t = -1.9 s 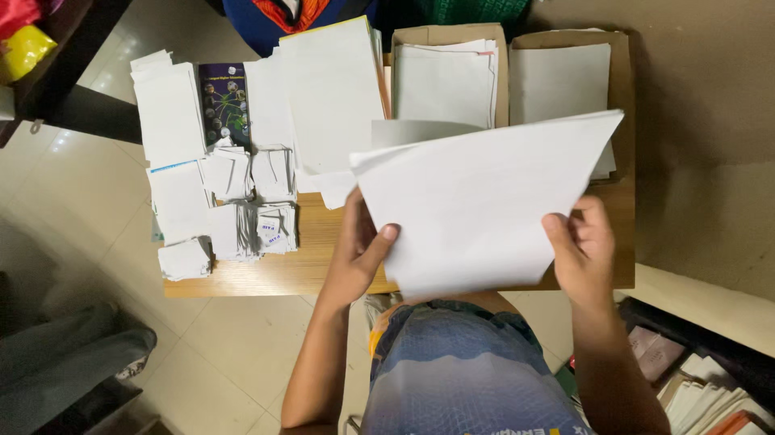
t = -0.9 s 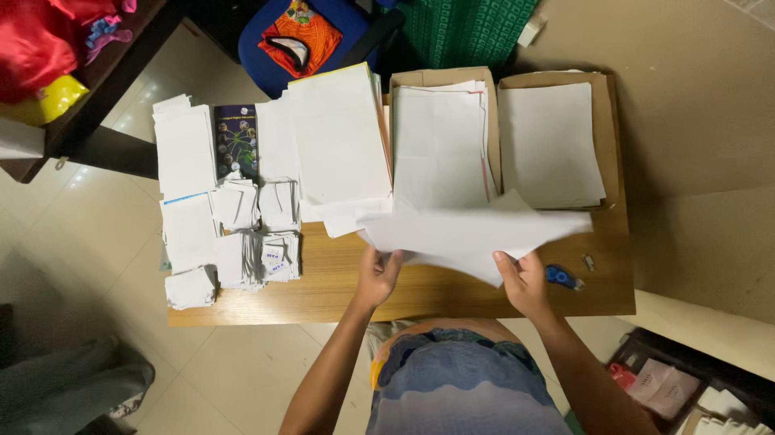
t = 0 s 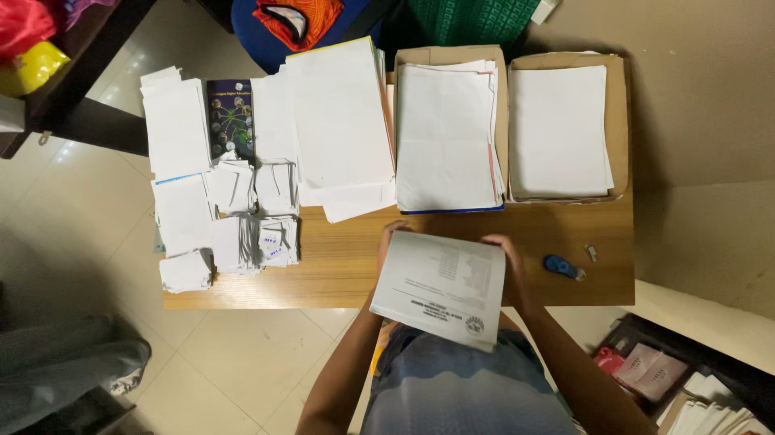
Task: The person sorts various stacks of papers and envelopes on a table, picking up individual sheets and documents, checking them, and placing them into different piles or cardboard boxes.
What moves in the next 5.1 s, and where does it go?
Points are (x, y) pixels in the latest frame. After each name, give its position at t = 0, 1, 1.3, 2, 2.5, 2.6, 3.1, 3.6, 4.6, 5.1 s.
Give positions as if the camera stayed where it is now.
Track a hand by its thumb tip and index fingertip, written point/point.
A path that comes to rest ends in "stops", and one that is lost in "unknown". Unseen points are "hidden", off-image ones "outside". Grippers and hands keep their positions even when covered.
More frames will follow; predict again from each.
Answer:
stack of white printed documents: (441, 288) (445, 136) (443, 135) (449, 132) stops
thin set of white sheets: (340, 112) (340, 112) (340, 112) (340, 112) (340, 112) (340, 112) (340, 112) (340, 112) (337, 140) (332, 141)
left hand: (413, 240)/(405, 222) (415, 214)/(412, 188) (418, 217)/(414, 188) (398, 229)/(398, 208) (304, 202)/(303, 202) (306, 191)/(305, 192) (302, 188)/(305, 185) (285, 251)/(294, 247) (265, 270)/(274, 267) (275, 261)/(284, 258)
right hand: (487, 252)/(486, 238) (468, 184)/(481, 159) (460, 209)/(462, 186) (436, 229)/(429, 215) (343, 259)/(335, 249) (337, 258)/(330, 247) (336, 247)/(337, 233) (323, 112)/(320, 78) (334, 111)/(336, 80) (338, 112)/(348, 99)

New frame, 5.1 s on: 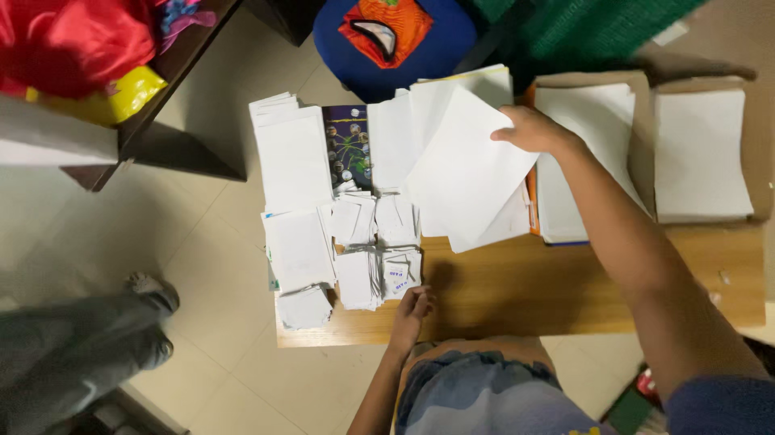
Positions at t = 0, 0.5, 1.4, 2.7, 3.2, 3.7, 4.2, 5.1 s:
thin set of white sheets: (472, 167) (493, 262) (584, 291) (699, 133) (672, 141) stops
left hand: (422, 297)/(428, 292) (454, 255)/(431, 218) (570, 287)/(572, 276) (761, 209)/(753, 184) (709, 217)/(712, 203) (721, 228)/(731, 209) (578, 317)/(558, 299) (493, 355)/(484, 341)
right hand: (494, 138)/(499, 123) (552, 286)/(548, 283) (666, 329)/(654, 315) outside outside outside (725, 281)/(735, 250) (518, 356)/(505, 325)

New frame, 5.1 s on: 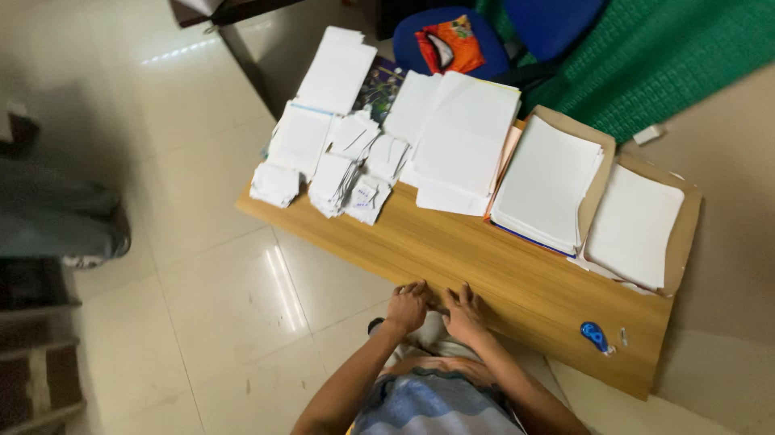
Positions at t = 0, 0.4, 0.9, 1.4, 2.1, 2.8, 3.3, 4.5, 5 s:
long white paper sheet: (465, 135) (465, 135) (465, 135) (494, 144) (483, 144) (469, 179) (564, 208) (576, 180) (576, 180)
left hand: (424, 305)/(422, 292) (420, 281)/(428, 274) (441, 162)/(437, 168) (443, 172)/(443, 174) (439, 173)/(437, 181) (413, 214)/(427, 229) (445, 212)/(449, 227) (447, 165)/(435, 169) (433, 174)/(431, 181)
right hand: (444, 318)/(448, 288) (443, 304)/(455, 275) (428, 258)/(442, 250) (431, 242)/(452, 238) (440, 253)/(446, 251) (471, 217)/(468, 215) (555, 238)/(548, 239) (467, 247)/(479, 236) (468, 231)/(472, 224)

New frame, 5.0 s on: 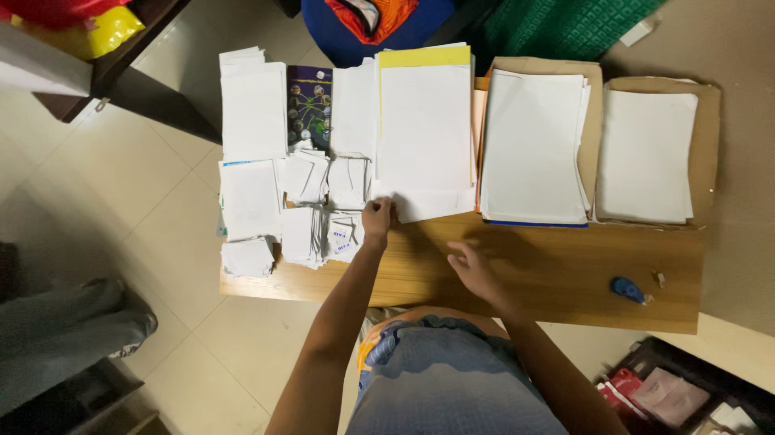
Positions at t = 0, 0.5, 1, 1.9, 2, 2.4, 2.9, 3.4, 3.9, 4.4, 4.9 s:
bright white paper sheets: (424, 127) (424, 127) (424, 127) (429, 126) (429, 126) (427, 131) (432, 126) (430, 131) (427, 142) (450, 183) (425, 247)
left hand: (389, 199)/(390, 205) (401, 182)/(380, 183) (405, 188)/(389, 187) (404, 183)/(392, 184) (402, 181)/(392, 183) (396, 165)/(379, 165) (403, 178)/(386, 159) (411, 277)/(410, 264) (386, 240)/(387, 232) (403, 182)/(399, 166) (403, 249)/(398, 235)
right hand: (448, 257)/(449, 243) (440, 270)/(440, 258) (440, 265)/(439, 255) (440, 269)/(439, 259) (440, 268)/(440, 257) (443, 265)/(443, 255) (433, 244)/(429, 234) (449, 96)/(454, 66) (452, 91)/(452, 78) (505, 159)/(511, 140) (467, 257)/(472, 243)

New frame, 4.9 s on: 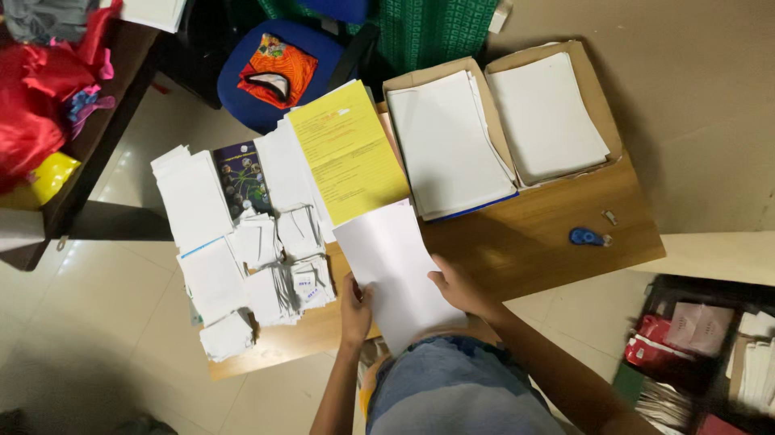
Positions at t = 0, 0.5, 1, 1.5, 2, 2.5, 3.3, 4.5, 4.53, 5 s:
bright white paper sheets: (397, 274) (429, 268) (434, 313) (505, 229) (577, 111) (555, 121) stops
left hand: (368, 284)/(360, 273) (389, 277)/(384, 268) (410, 349)/(402, 335) (489, 263)/(484, 254) (580, 163)/(560, 157) (587, 194)/(577, 187) (504, 297)/(501, 289) (355, 366)/(360, 356) (351, 364)/(355, 355) (317, 322)/(321, 312)
right hand: (429, 271)/(431, 256) (462, 271)/(456, 265) (481, 337)/(478, 333) (584, 294)/(573, 295) (648, 143)/(634, 146) (645, 127)/(665, 107) (550, 283)/(536, 274) (343, 247)/(329, 219) (344, 246)/(329, 218) (337, 211)/(339, 208)

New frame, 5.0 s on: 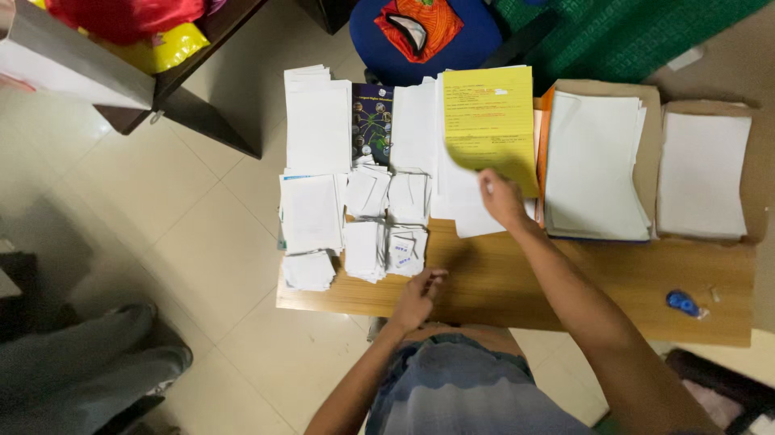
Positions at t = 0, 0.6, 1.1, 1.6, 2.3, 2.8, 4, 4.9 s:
yellow pad with orange cover: (489, 130) (561, 183) (547, 199) (508, 200) (531, 223) (612, 192) (628, 152) (628, 152)
bundle of printed forms: hidden (527, 219) (506, 224) (477, 237) (422, 263) (465, 271) (557, 216) (619, 161)
left hand: (438, 279)/(442, 270) (468, 214)/(481, 219) (465, 229)/(460, 218) (443, 243)/(431, 233) (399, 271)/(389, 248) (437, 273)/(432, 253) (525, 226)/(512, 194) (464, 274)/(454, 252)
right hand: (482, 180)/(483, 178) (563, 281)/(570, 270) (543, 266)/(551, 256) (542, 250)/(532, 249) (579, 232)/(579, 219) (655, 208)/(667, 188) (583, 276)/(564, 265) (612, 209)/(607, 171)

